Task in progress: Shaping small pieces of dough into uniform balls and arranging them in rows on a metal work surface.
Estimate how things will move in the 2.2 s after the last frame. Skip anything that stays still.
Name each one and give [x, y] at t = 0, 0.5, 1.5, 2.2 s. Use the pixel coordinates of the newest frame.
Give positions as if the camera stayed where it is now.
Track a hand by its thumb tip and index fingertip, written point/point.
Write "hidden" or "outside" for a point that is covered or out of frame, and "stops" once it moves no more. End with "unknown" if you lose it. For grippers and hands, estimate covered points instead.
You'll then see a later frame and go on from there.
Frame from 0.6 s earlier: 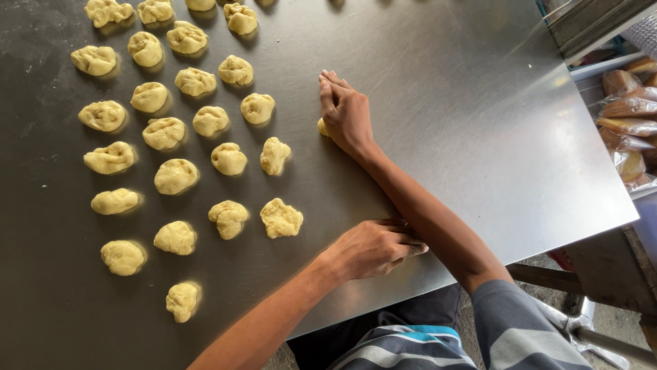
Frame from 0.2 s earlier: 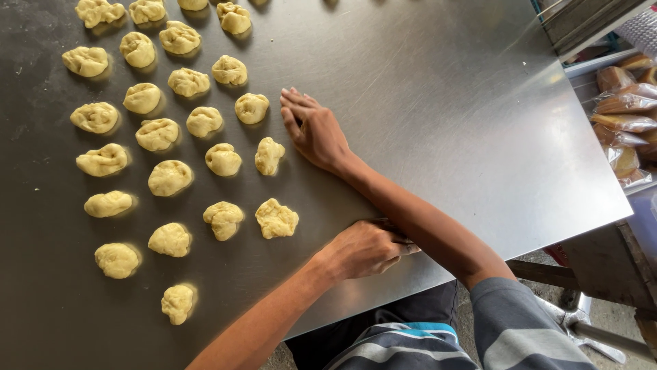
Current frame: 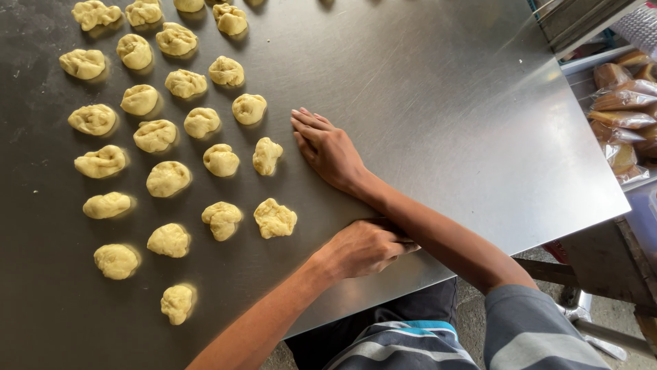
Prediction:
small yellow dough ball: [327, 125] [336, 124] [343, 134] [347, 158]
left hand: [405, 252]/[395, 256] [402, 253]/[416, 248] stops
right hand: [296, 134]/[289, 118] [333, 87]/[328, 78] [338, 99]/[332, 91] [343, 139]/[337, 129]

